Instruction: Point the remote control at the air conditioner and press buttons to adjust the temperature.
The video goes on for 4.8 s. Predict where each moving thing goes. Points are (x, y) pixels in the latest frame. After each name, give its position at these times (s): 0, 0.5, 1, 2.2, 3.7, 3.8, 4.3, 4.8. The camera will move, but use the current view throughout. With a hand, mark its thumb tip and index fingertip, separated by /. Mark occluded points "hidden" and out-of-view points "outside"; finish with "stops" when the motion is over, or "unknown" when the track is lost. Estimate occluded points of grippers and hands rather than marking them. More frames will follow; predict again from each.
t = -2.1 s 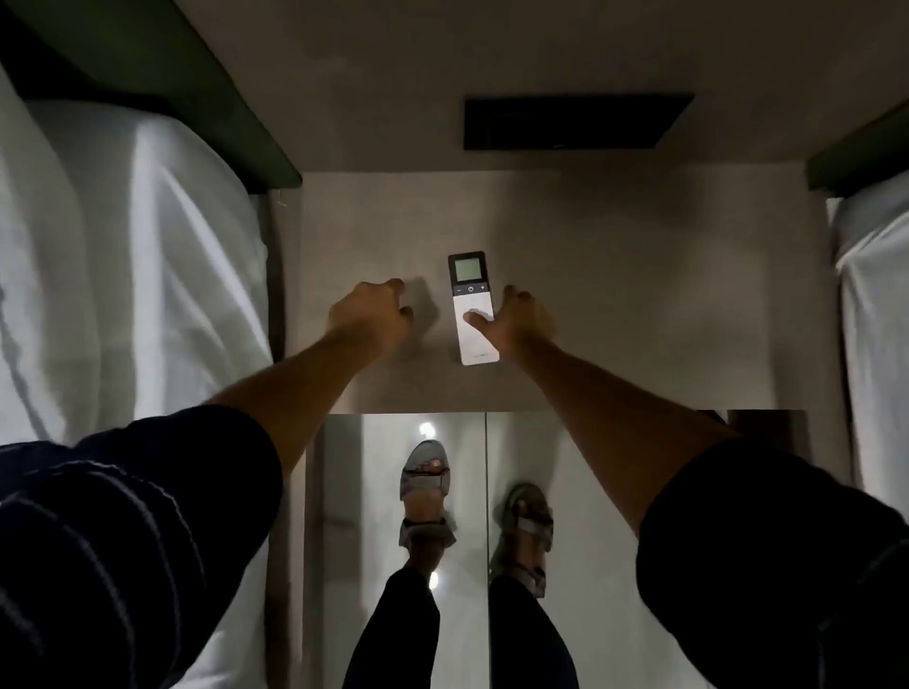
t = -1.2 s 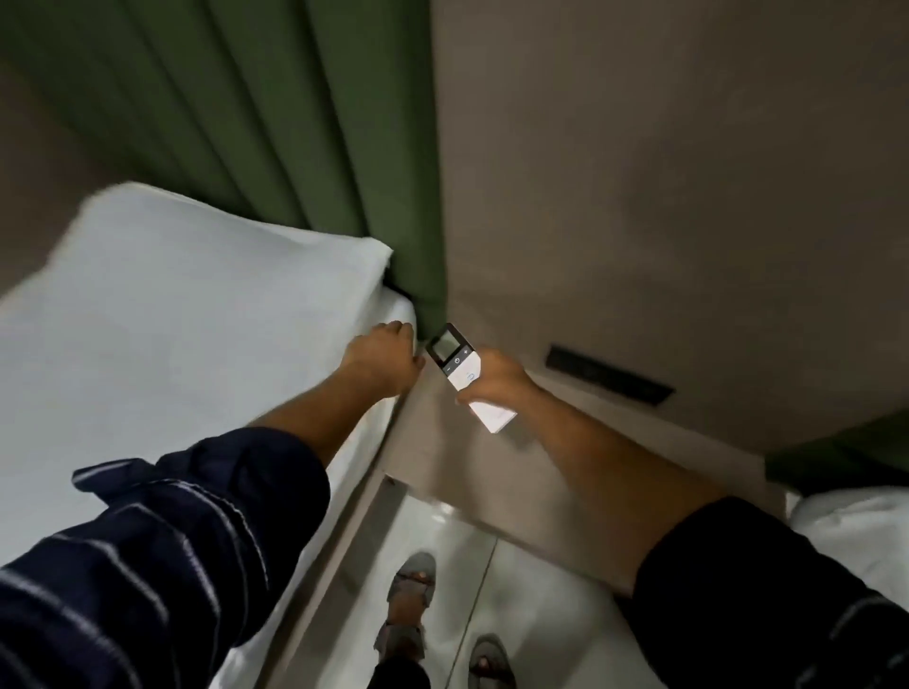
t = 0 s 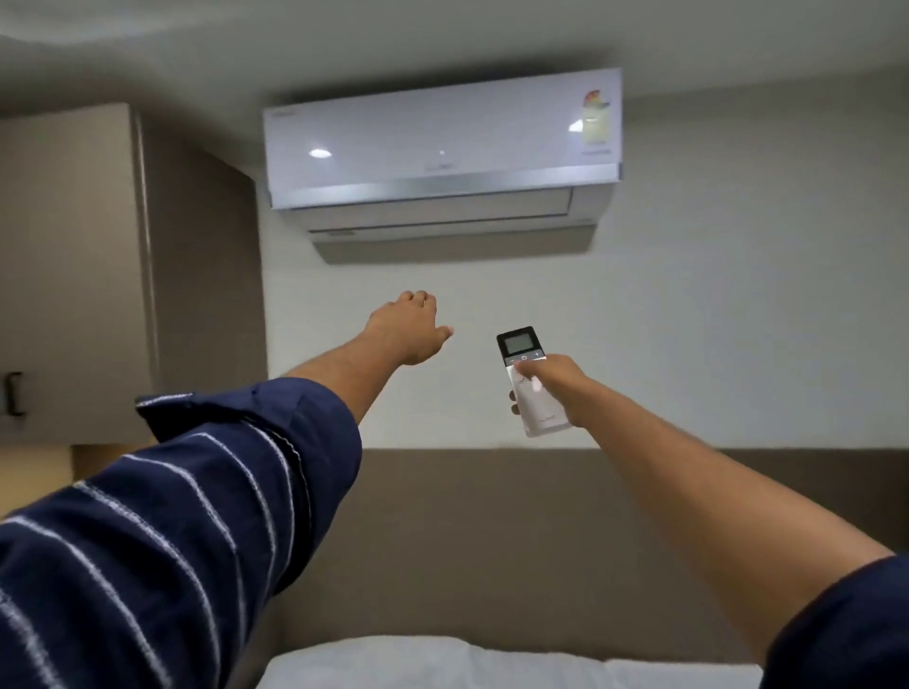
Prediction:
white air conditioner remote: (533, 381) (514, 351) (510, 354) (505, 334) (505, 342) (504, 342) (500, 338) (496, 333)
left hand: (441, 320)/(421, 289) (411, 286)/(389, 254) (420, 287)/(397, 254) (411, 289)/(389, 253) (403, 304)/(381, 271) (404, 303)/(382, 270) (404, 303)/(382, 268) (405, 297)/(382, 262)
right hand: (518, 371)/(513, 373) (515, 341)/(500, 341) (503, 335)/(490, 346) (494, 318)/(485, 326) (498, 330)/(489, 334) (498, 329)/(488, 333) (496, 327)/(484, 331) (492, 324)/(480, 327)

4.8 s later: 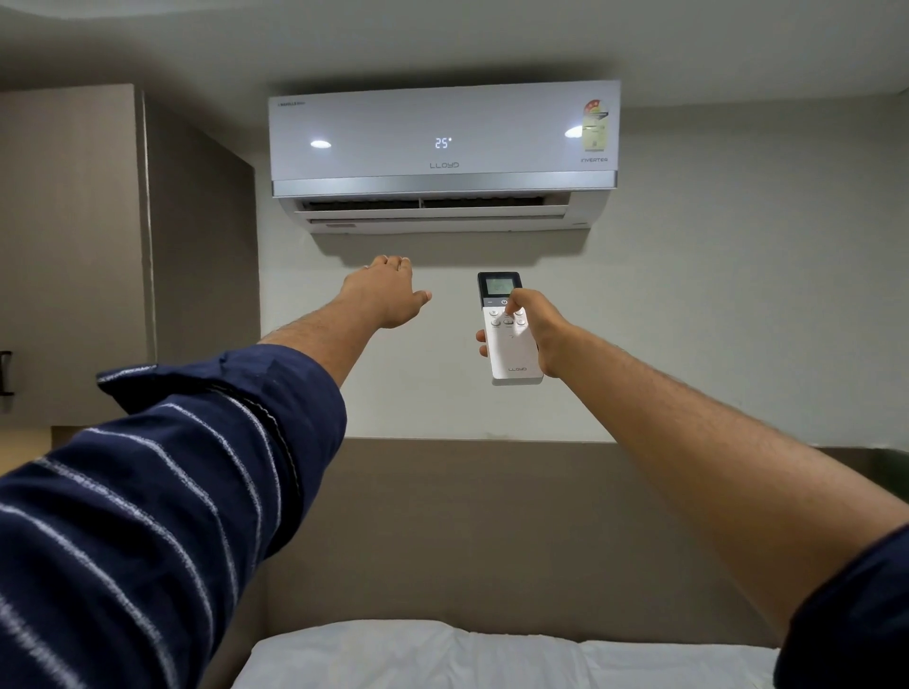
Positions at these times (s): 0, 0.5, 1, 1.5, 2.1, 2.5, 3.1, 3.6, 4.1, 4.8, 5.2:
white air conditioner remote: (508, 328) (507, 326) (510, 317) (505, 317) (493, 313) (497, 310) (499, 309) (505, 310) (508, 311) (508, 304) (504, 303)
left hand: (423, 291)/(400, 257) (418, 290)/(396, 254) (418, 288)/(395, 253) (413, 288)/(391, 253) (405, 285)/(382, 249) (406, 286)/(383, 250) (410, 286)/(389, 251) (416, 286)/(395, 251) (420, 286)/(399, 251) (419, 282)/(397, 245) (415, 281)/(392, 245)
right hand: (506, 319)/(493, 322) (504, 321)/(495, 320) (506, 310)/(499, 311) (501, 310)/(494, 310) (489, 308)/(480, 308) (492, 303)/(482, 304) (496, 306)/(485, 303) (503, 302)/(491, 304) (506, 307)/(496, 305) (504, 299)/(493, 299) (500, 297)/(490, 297)

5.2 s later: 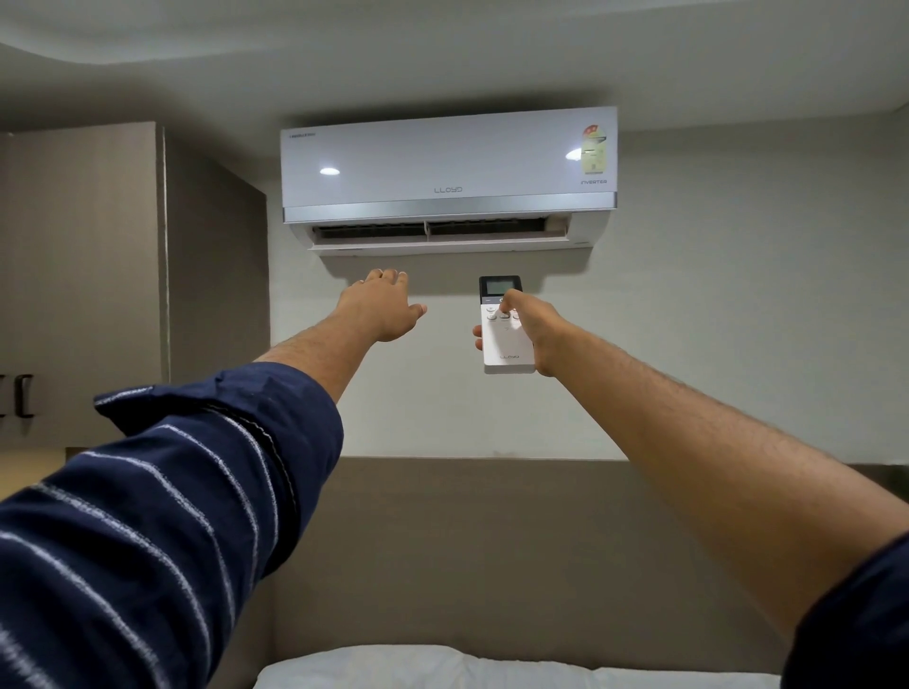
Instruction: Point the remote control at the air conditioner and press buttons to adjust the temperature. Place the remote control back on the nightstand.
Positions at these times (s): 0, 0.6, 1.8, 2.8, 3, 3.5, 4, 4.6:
white air conditioner remote: (506, 324) (500, 323) (520, 336) (723, 409) (873, 460) outside hidden hidden
left hand: (419, 304)/(398, 269) (415, 303)/(394, 268) (438, 321)/(418, 288) (624, 386)/(604, 354) (743, 422)/(716, 385) outside outside unknown
right hand: (502, 319)/(492, 318) (498, 317)/(487, 316) (518, 332)/(508, 331) (730, 408)/(717, 405) (879, 454)/(872, 451) outside unknown

